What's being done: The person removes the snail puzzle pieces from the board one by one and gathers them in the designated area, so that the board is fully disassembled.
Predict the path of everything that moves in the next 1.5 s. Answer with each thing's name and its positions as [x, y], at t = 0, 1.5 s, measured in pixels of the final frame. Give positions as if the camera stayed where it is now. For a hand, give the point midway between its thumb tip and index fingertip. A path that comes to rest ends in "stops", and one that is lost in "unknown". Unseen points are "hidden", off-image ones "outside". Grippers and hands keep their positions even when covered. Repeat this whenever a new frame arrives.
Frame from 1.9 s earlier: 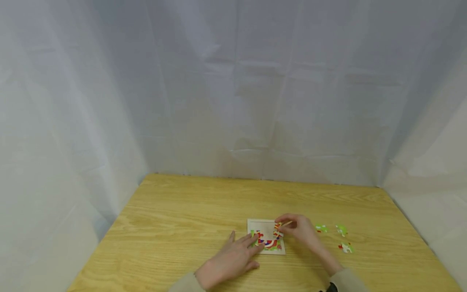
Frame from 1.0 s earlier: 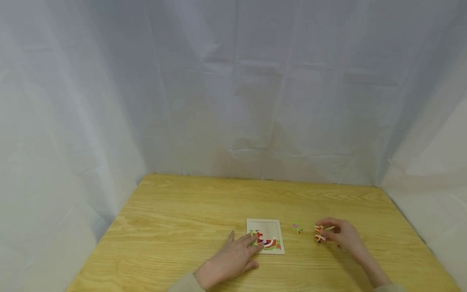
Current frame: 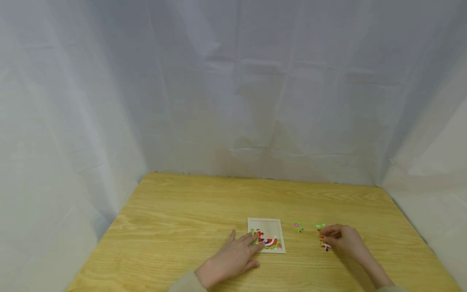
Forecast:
right hand: [313, 234] [277, 211]

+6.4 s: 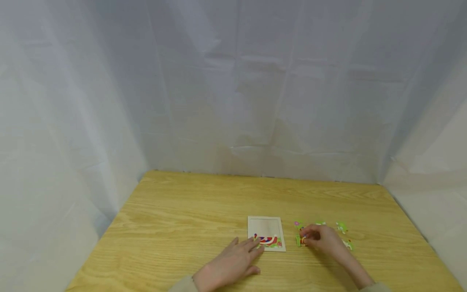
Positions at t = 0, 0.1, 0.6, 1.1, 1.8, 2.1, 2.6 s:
right hand: [293, 236] [293, 236] [294, 229] [285, 221] [269, 228] stops

